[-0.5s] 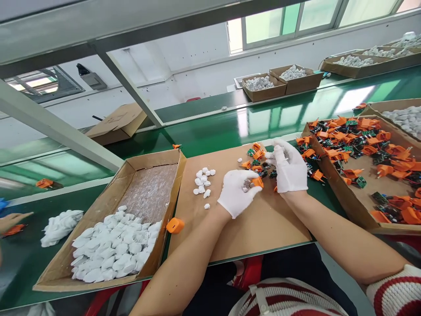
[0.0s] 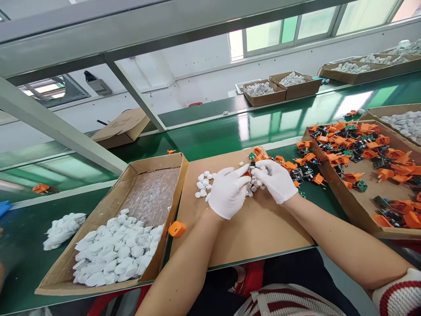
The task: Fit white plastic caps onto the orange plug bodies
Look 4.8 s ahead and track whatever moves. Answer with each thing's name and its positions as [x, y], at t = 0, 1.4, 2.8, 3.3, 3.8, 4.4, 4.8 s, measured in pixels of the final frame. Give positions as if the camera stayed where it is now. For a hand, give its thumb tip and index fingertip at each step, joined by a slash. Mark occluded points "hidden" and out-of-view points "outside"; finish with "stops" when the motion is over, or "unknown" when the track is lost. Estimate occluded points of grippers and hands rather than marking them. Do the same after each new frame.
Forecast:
white plastic cap: hidden hidden [252, 172] [249, 171] [243, 170] stops
left hand: [244, 183]/[252, 184] [237, 172]/[236, 162] [247, 173]/[252, 168] [246, 173]/[249, 168] [243, 173]/[245, 168] [247, 174]/[251, 180] [243, 172]/[245, 173]
right hand: [250, 168]/[253, 167] [259, 162]/[254, 162] [254, 173]/[249, 167] [254, 176]/[245, 163] [248, 182]/[242, 163] [249, 176]/[244, 166] [245, 185]/[240, 168]

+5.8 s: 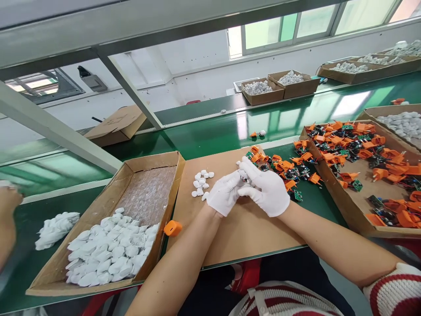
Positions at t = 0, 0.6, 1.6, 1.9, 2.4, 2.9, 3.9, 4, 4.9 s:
left hand: [243, 173]/[252, 173] [249, 177]/[252, 173] [242, 175]/[245, 173] [245, 173]/[243, 169] [249, 181]/[249, 174] [242, 176]/[249, 166] [242, 176]/[245, 171] [243, 176]/[246, 173] [255, 187]/[252, 182]
right hand: [238, 188]/[238, 165] [245, 174]/[241, 167] [237, 189]/[240, 163] [233, 193]/[240, 161] [236, 193]/[233, 171] [243, 177]/[240, 164] [247, 177]/[243, 169] [248, 176]/[242, 171] [245, 173]/[241, 171]

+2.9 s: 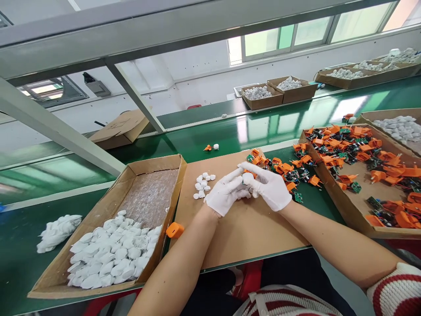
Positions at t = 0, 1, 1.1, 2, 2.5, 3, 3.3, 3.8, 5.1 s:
orange plug body with circuit board: [248, 175] hidden hidden [246, 178] [243, 181] [245, 183] [246, 185] hidden hidden
left hand: [243, 177]/[250, 168] [243, 177]/[246, 173] [244, 178]/[246, 175] [255, 188]/[253, 183] [244, 175]/[245, 182] [245, 176]/[248, 181] [246, 179]/[250, 178] [243, 176]/[247, 180] [246, 177]/[250, 174]
right hand: [244, 179]/[241, 166] [248, 178]/[243, 171] [249, 178]/[243, 173] [246, 175]/[242, 173] [244, 185]/[240, 162] [251, 174]/[239, 168] [246, 176]/[238, 173] [241, 183]/[237, 171] [238, 187]/[238, 166]

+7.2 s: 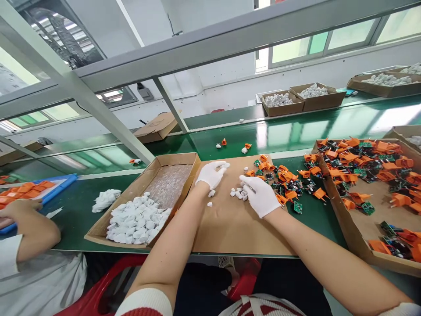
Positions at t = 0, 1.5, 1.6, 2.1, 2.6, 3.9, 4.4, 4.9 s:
orange plug body with circuit board: hidden [255, 176] [253, 177] [238, 175] [237, 174] [236, 176] [232, 175] [237, 174]
left hand: [228, 168]/[227, 167] [241, 183]/[257, 175] [241, 182]/[254, 178] [240, 175]/[237, 172] [228, 172]/[229, 168] [236, 179]/[235, 189] [227, 169]/[231, 173] [232, 174]/[238, 169]
right hand: [247, 185]/[239, 178] [258, 164]/[257, 165] [258, 165]/[258, 167] [246, 178]/[244, 173] [242, 177]/[244, 188] [236, 187]/[236, 195] [239, 181]/[240, 186] [245, 178]/[244, 174]

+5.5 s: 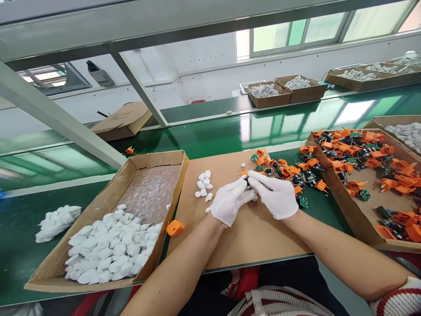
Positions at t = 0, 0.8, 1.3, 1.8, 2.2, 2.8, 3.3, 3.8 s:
orange plug body with circuit board: [245, 180] [236, 177] [241, 179] [238, 179] [241, 182] [247, 186] [247, 184] [247, 182]
white plastic cap: [251, 181] hidden hidden hidden [246, 183] [244, 186] [248, 190] [251, 185]
left hand: [247, 181]/[250, 177] [241, 177]/[247, 177] [248, 182]/[253, 185] [241, 178]/[247, 180] [241, 179]/[246, 183] [243, 180]/[248, 192] [249, 182]/[252, 181] [248, 182]/[253, 180]
right hand: [252, 181]/[249, 173] [241, 199]/[241, 171] [246, 183]/[246, 176] [245, 192]/[241, 174] [248, 191]/[246, 171] [243, 195]/[241, 171] [240, 199]/[238, 176] [248, 188]/[248, 174]

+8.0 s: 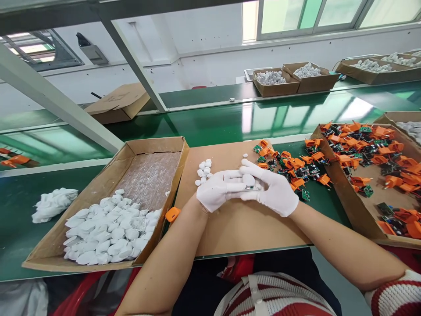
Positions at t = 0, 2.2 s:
orange plug body with circuit board: [249, 185] [234, 119]
white plastic cap: [249, 180] [231, 124]
left hand: [249, 188]/[254, 182] [240, 124]/[235, 127]
right hand: [242, 197]/[241, 165] [238, 190]/[233, 186]

